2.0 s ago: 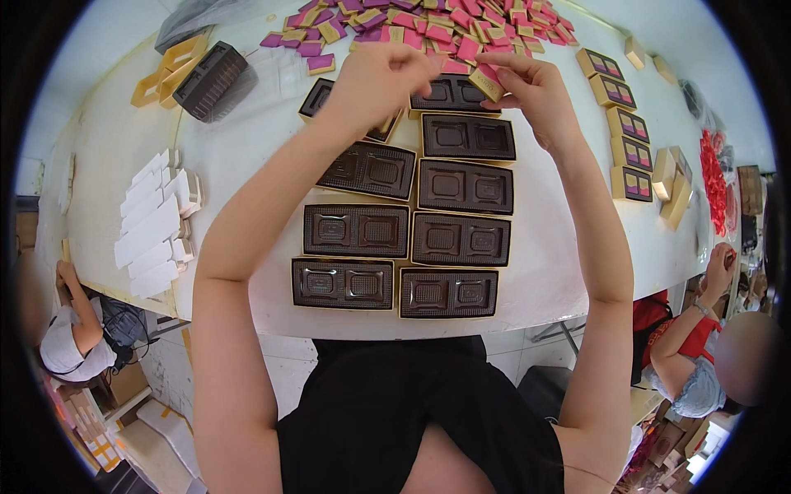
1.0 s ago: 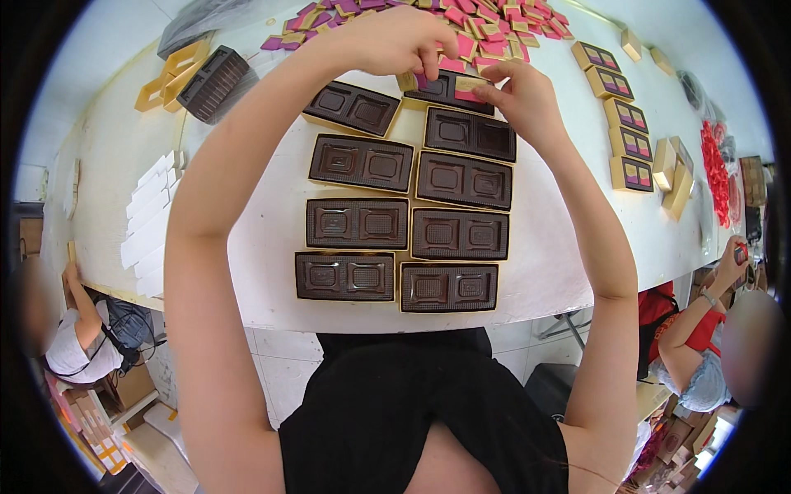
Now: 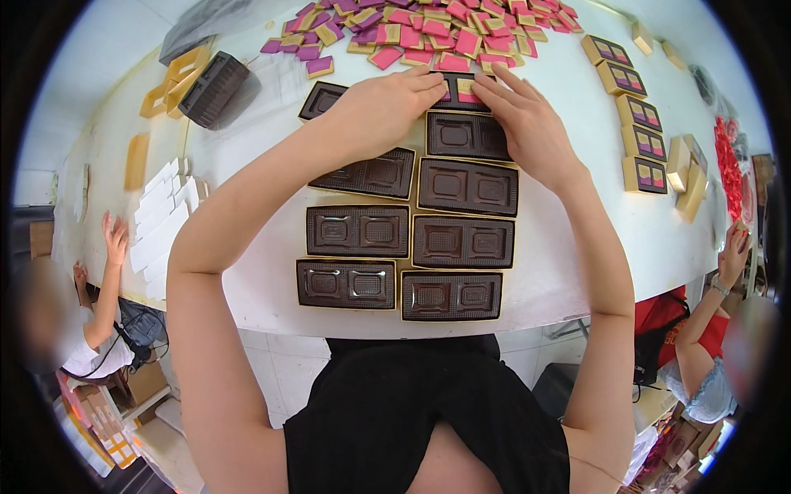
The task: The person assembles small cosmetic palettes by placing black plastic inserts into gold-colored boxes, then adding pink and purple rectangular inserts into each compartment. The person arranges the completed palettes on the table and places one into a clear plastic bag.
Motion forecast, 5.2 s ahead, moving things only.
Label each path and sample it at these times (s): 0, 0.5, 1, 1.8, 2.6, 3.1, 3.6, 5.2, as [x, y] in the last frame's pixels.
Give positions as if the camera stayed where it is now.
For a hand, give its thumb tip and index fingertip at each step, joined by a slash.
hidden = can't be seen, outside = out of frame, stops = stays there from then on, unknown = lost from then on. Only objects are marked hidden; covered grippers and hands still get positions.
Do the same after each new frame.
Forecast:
gold box with black insert: [454, 93] [454, 93] [454, 93] [454, 93] [454, 93] [454, 93] [578, 124] [605, 126]
gold box with black insert: [366, 173] [366, 173] [366, 173] [366, 173] [366, 173] [366, 173] [366, 173] [308, 156]
gold box with black insert: [357, 231] [357, 231] [357, 231] [357, 231] [357, 231] [357, 231] [357, 231] [323, 204]
gold box with black insert: [346, 284] [346, 284] [346, 284] [346, 284] [346, 284] [346, 284] [346, 284] [339, 261]
pink and gold rectangular insert: [470, 90] [468, 88] [468, 88] [468, 88] [468, 88] [468, 88] [596, 129] [610, 139]
purple and gold rectangular insert: [439, 93] [427, 88] [427, 88] [427, 88] [427, 88] [427, 88] [574, 112] [608, 111]
pink and gold rectangular insert: hidden [486, 60] [486, 86] [485, 143] [497, 135] [445, 79] stops
left hand: [404, 103]/[443, 81] [467, 202]/[479, 133] [469, 247]/[480, 160] [460, 239]/[476, 166] [449, 227]/[464, 153] [442, 220]/[451, 149] [426, 218]/[433, 148] [422, 215]/[429, 126]
right hand: [506, 114]/[483, 87] [498, 65]/[488, 53] [490, 121]/[499, 114] [494, 183]/[496, 140] [462, 179]/[490, 124] [499, 106]/[483, 82] [598, 150]/[595, 125] [455, 118]/[436, 101]

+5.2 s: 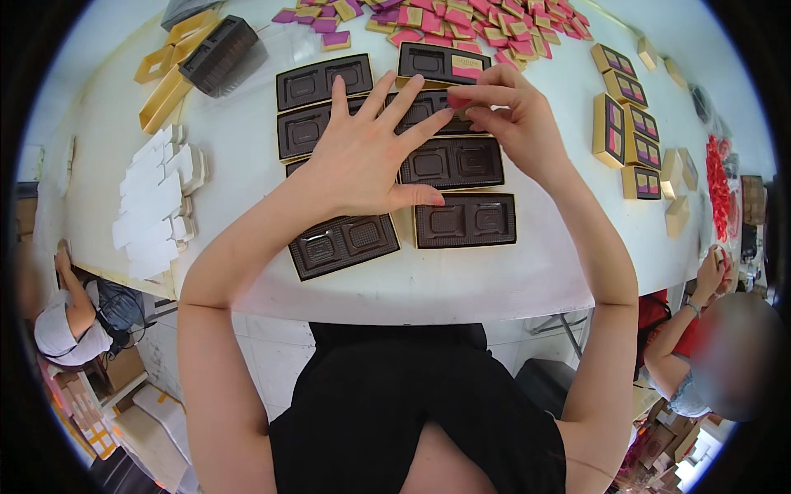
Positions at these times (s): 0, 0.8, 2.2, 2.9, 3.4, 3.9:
gold box with black insert: [331, 180] [344, 194] stops
gold box with black insert: [344, 242] [363, 256] stops
pink and gold rectangular insert: [461, 105] [465, 120] [471, 124] stops
pink and gold rectangular insert: hidden hidden [520, 78] [519, 220] [491, 242] hidden
left hand: [431, 200]/[446, 111] [452, 194]/[437, 104] [425, 237]/[461, 191] [433, 259]/[460, 237] [435, 258]/[457, 238] [478, 303]/[529, 248]
right hand: [473, 107]/[456, 87] [479, 135]/[468, 120] [509, 191]/[493, 166] [540, 202]/[534, 195] [473, 282]/[490, 238] [539, 59]/[534, 37]

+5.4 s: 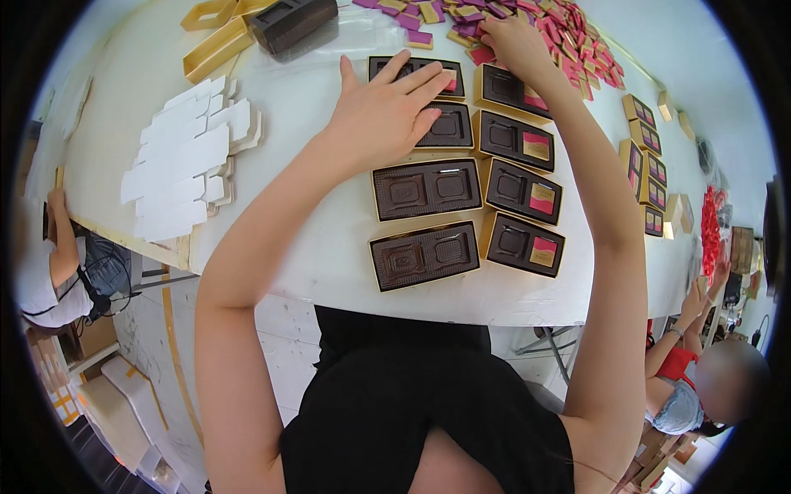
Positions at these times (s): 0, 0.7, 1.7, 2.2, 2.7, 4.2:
pink and gold rectangular insert: [483, 53] [449, 121] stops
pink and gold rectangular insert: hidden hidden [462, 184] [447, 175] [444, 184] [453, 183]
left hand: [428, 110]/[444, 79] [406, 129]/[453, 100] [440, 90]/[456, 45] [441, 97]/[452, 59] [424, 178]/[447, 132] [424, 275]/[443, 209]
right hand: [483, 38]/[486, 31] [499, 73]/[502, 71] [467, 166]/[456, 159] [451, 225]/[447, 181] [459, 218]/[448, 187] [447, 286]/[449, 245]

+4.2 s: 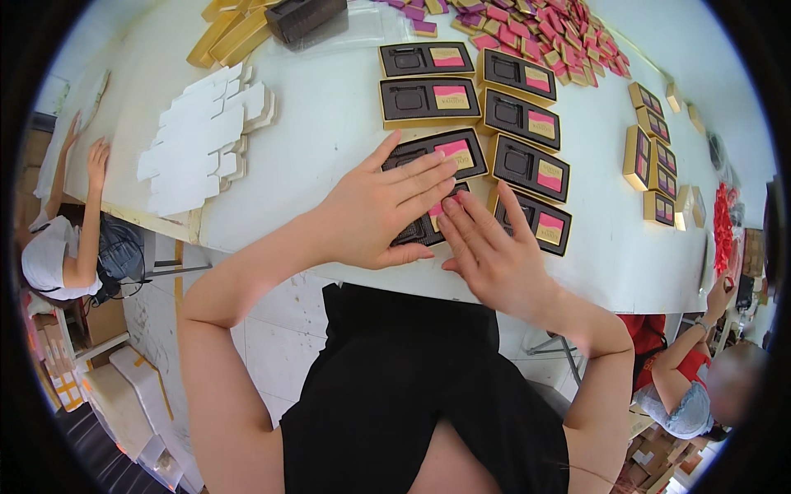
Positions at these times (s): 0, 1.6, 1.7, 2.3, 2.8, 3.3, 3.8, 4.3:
purple and gold rectangular insert: hidden hidden hidden [523, 106] [507, 118] stops
purple and gold rectangular insert: hidden hidden hidden hidden hidden hidden [470, 23] [525, 60]
left hand: [428, 250]/[446, 184] [488, 117]/[492, 73] [490, 118]/[497, 76] [491, 123]/[497, 68] unknown
right hand: [451, 263]/[453, 219] [451, 6]/[460, 4] [452, 5]/[461, 3] [530, 128]/[516, 87] [521, 145]/[513, 115] [540, 147]/[527, 108] [483, 26]/[491, 20] [536, 41]/[530, 45]

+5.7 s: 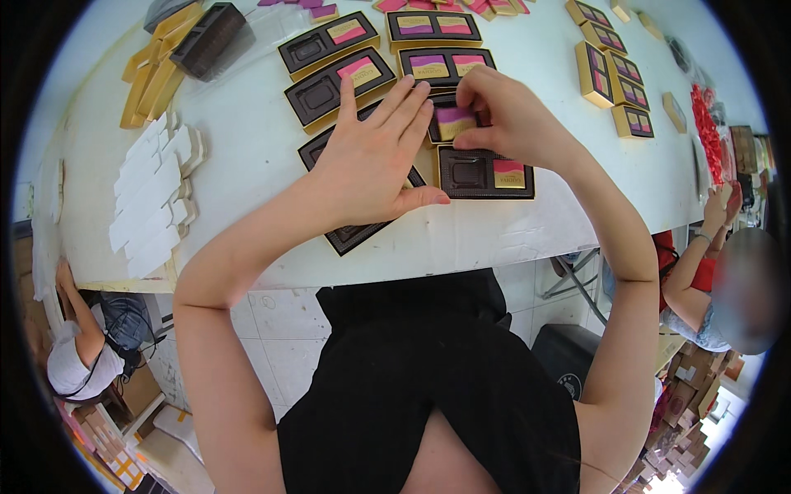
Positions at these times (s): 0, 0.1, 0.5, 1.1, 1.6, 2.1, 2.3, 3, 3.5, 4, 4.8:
gold box with black insert: [434, 27] [434, 27] [434, 27] [434, 27] [434, 27] [434, 27] [434, 27] [434, 27] [442, 28] [523, 42] [572, 54]
gold box with black insert: [447, 67] [447, 67] [447, 67] [447, 67] [447, 67] [447, 67] [447, 67] [447, 67] [448, 65] [535, 83] [601, 99]
gold box with black insert: [473, 119] [473, 119] [473, 119] [473, 119] [473, 119] [473, 119] [473, 119] [473, 119] [467, 115] [541, 130] [612, 139]
gold box with black insert: [486, 173] [486, 173] [486, 173] [486, 173] [486, 173] [486, 173] [486, 173] [486, 173] [485, 170] [547, 179] [540, 169]
pink and gold rectangular insert: [454, 25] [454, 25] [454, 25] [454, 25] [454, 25] [454, 25] [454, 25] [454, 25] [463, 26] [541, 41] [590, 62]
pink and gold rectangular insert: [509, 174] [509, 174] [509, 174] [509, 174] [509, 174] [509, 174] [509, 174] [509, 174] [508, 171] [567, 183] hidden
purple and gold rectangular insert: [415, 25] [415, 25] [415, 25] [415, 25] [415, 25] [415, 25] [415, 25] [415, 25] [425, 27] [516, 38] [567, 49]
purple and gold rectangular insert: [429, 67] [429, 67] [429, 67] [429, 67] [429, 67] [429, 67] [429, 67] [429, 67] [425, 64] [529, 81] hidden
purple and gold rectangular insert: [455, 121] [459, 110] [494, 110] [451, 123] [454, 118] [454, 118] [454, 118] [454, 118] hidden hidden hidden
purple and gold rectangular insert: hidden hidden hidden hidden hidden hidden [386, 7] [467, 174] [466, 172] [540, 176] [542, 181]
left hand: [441, 197]/[423, 104] [442, 196]/[422, 103] [445, 196]/[423, 103] [444, 195]/[425, 105] [444, 203]/[446, 130] [435, 200]/[449, 129] [433, 197]/[449, 127] [439, 199]/[444, 177] [423, 205]/[409, 100] [415, 184]/[403, 100] [388, 199]/[369, 102]
right hand: [461, 125]/[467, 104] [472, 111]/[474, 89] [495, 115]/[492, 105] [475, 173]/[462, 123] [479, 127]/[468, 105] outside outside [460, 221]/[471, 183] [420, 101]/[428, 43] [508, 98]/[523, 48] [545, 163]/[544, 98]

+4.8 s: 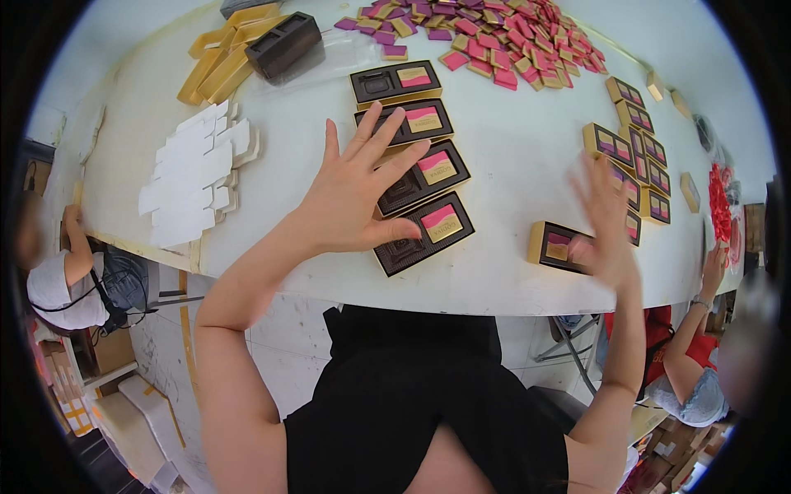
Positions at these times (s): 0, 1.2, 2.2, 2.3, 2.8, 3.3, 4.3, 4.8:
purple and gold rectangular insert: hidden [391, 62] [385, 94] stops
purple and gold rectangular insert: hidden hidden [402, 52] [402, 52] [425, 51] [414, 117] [393, 96] [401, 126]
left hand: [423, 237]/[424, 147] [411, 152]/[398, 96] [409, 148]/[392, 91] [409, 146]/[393, 91] [397, 128]/[379, 86] [394, 166]/[386, 109] [388, 126]/[378, 119] [388, 153]/[385, 139]
right hand: [564, 231]/[573, 172] [407, 71]/[406, 63] [405, 58]/[407, 54] [412, 52]/[408, 39] [433, 43]/[421, 44] [418, 99]/[407, 96] [399, 92]/[390, 82] [433, 140]/[414, 118]

